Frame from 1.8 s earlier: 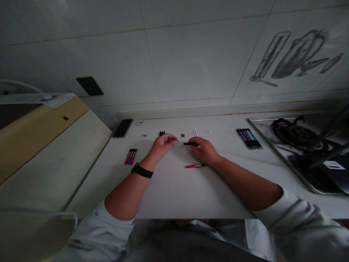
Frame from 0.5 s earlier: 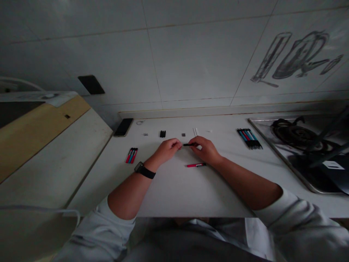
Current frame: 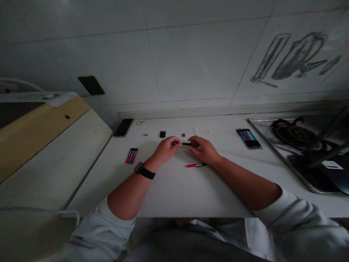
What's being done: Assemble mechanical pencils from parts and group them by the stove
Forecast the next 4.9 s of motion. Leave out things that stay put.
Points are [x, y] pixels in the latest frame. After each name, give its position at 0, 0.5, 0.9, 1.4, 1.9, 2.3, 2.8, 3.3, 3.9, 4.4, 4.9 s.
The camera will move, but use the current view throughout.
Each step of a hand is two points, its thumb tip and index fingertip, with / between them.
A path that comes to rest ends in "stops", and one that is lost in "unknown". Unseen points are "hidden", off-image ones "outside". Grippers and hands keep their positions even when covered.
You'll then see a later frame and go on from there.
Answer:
black pencil grip section: [187, 144] [186, 144] [187, 145] [187, 145] [188, 147] [184, 150] [179, 144] stops
left hand: [180, 145]/[180, 145] [180, 145]/[180, 145] [180, 145]/[180, 145] [180, 145]/[180, 145] [183, 150]/[181, 146] [183, 152]/[183, 152] [178, 145]/[179, 145] stops
right hand: [189, 148]/[188, 143] [191, 149]/[189, 145] [191, 148]/[189, 145] [190, 149]/[189, 145] [191, 150]/[187, 148] [188, 152]/[185, 149] [194, 138]/[191, 134] [191, 136]/[185, 135] [190, 136]/[185, 135] [189, 137]/[187, 138] [192, 137]/[190, 137]

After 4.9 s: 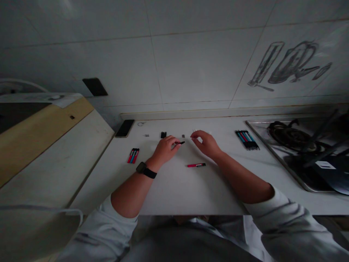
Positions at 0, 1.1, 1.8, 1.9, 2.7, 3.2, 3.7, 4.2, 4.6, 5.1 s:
thin white lead tube: hidden hidden [200, 140] [200, 140] [195, 143] [191, 145] stops
small dark connector: [191, 137] [186, 145] hidden hidden hidden hidden hidden hidden hidden hidden
right hand: [192, 138]/[190, 138] [187, 145]/[186, 144] [204, 141]/[199, 140] [203, 142]/[200, 142] [198, 149]/[196, 150] [196, 143]/[193, 145] [194, 145]/[192, 146] [192, 147]/[187, 146] [192, 146]/[187, 146] [196, 137]/[192, 133]

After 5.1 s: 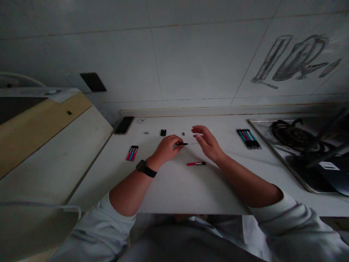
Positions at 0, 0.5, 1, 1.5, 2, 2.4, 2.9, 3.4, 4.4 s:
black pencil grip section: [182, 144] [177, 137] [176, 136] [178, 139] [180, 142] [184, 144] stops
pink pencil barrel: [196, 164] [195, 163] [201, 136] [200, 138] [195, 143] stops
left hand: [182, 145]/[182, 144] [176, 139]/[177, 138] [176, 138]/[177, 137] [179, 140]/[179, 139] [183, 144]/[183, 144] [182, 144]/[182, 146] [181, 143]/[181, 145] [180, 143]/[181, 146] [182, 146]/[182, 144]
right hand: [196, 135]/[193, 131] [192, 166]/[192, 164] [196, 137]/[196, 137] [196, 139]/[194, 140] [191, 144]/[190, 144] stops

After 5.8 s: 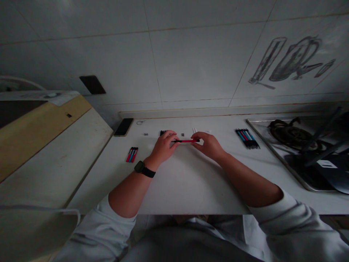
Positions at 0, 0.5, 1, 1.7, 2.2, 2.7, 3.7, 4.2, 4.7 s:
black pencil grip section: [176, 141] [187, 143] [228, 127] [233, 146] [237, 144] [245, 145] stops
pink pencil barrel: [189, 141] [196, 134] [233, 114] [227, 137] [231, 136] [238, 136] stops
small silver pencil tip: hidden [183, 146] [226, 133] [236, 150] [240, 148] hidden hidden hidden hidden
left hand: [179, 143]/[179, 142] [182, 145]/[184, 144] [180, 144]/[183, 145] [180, 144]/[182, 147] stops
right hand: [192, 143]/[191, 140] [196, 134]/[196, 132] [234, 111]/[237, 109] [224, 136]/[226, 132] [233, 141]/[233, 140] [241, 139]/[243, 137] [239, 137]/[235, 131] unknown

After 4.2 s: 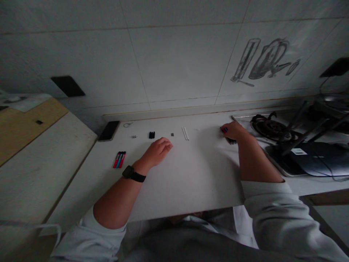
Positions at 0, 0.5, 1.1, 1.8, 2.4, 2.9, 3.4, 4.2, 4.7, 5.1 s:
pink pencil barrel: [122, 159] [122, 159] [122, 159] [122, 159] [122, 159] [122, 159] [122, 159] [167, 151] [174, 137] [170, 139]
left hand: [171, 146]/[173, 149] [171, 146]/[173, 148] [172, 151]/[173, 148] [172, 155]/[172, 148] [140, 143]/[139, 138] [128, 151]/[125, 141] [130, 151]/[124, 144] [171, 153]/[173, 153] [175, 139]/[172, 137] [171, 139]/[169, 141]

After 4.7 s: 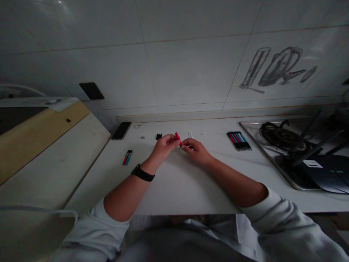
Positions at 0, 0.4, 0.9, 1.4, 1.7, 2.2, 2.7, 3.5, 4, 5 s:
pink pencil barrel: [179, 140] [175, 142] [178, 147] [177, 148] [177, 146] [179, 147] [183, 147] [188, 153] [187, 163] [191, 166]
left hand: [180, 142]/[178, 140] [176, 142]/[175, 143] [180, 150]/[181, 148] [180, 150]/[181, 148] [179, 149]/[180, 148] [179, 149]/[180, 147] [181, 149]/[182, 148] [157, 134]/[157, 130] [143, 139]/[144, 134] [154, 134]/[154, 134]
right hand: [182, 147]/[181, 147] [187, 142]/[185, 143] [210, 135]/[207, 131] [209, 133]/[208, 132] [201, 133]/[201, 132] [187, 143]/[187, 144] [184, 147]/[183, 144] [184, 157]/[182, 156] [185, 166]/[182, 168] [173, 141]/[169, 138]

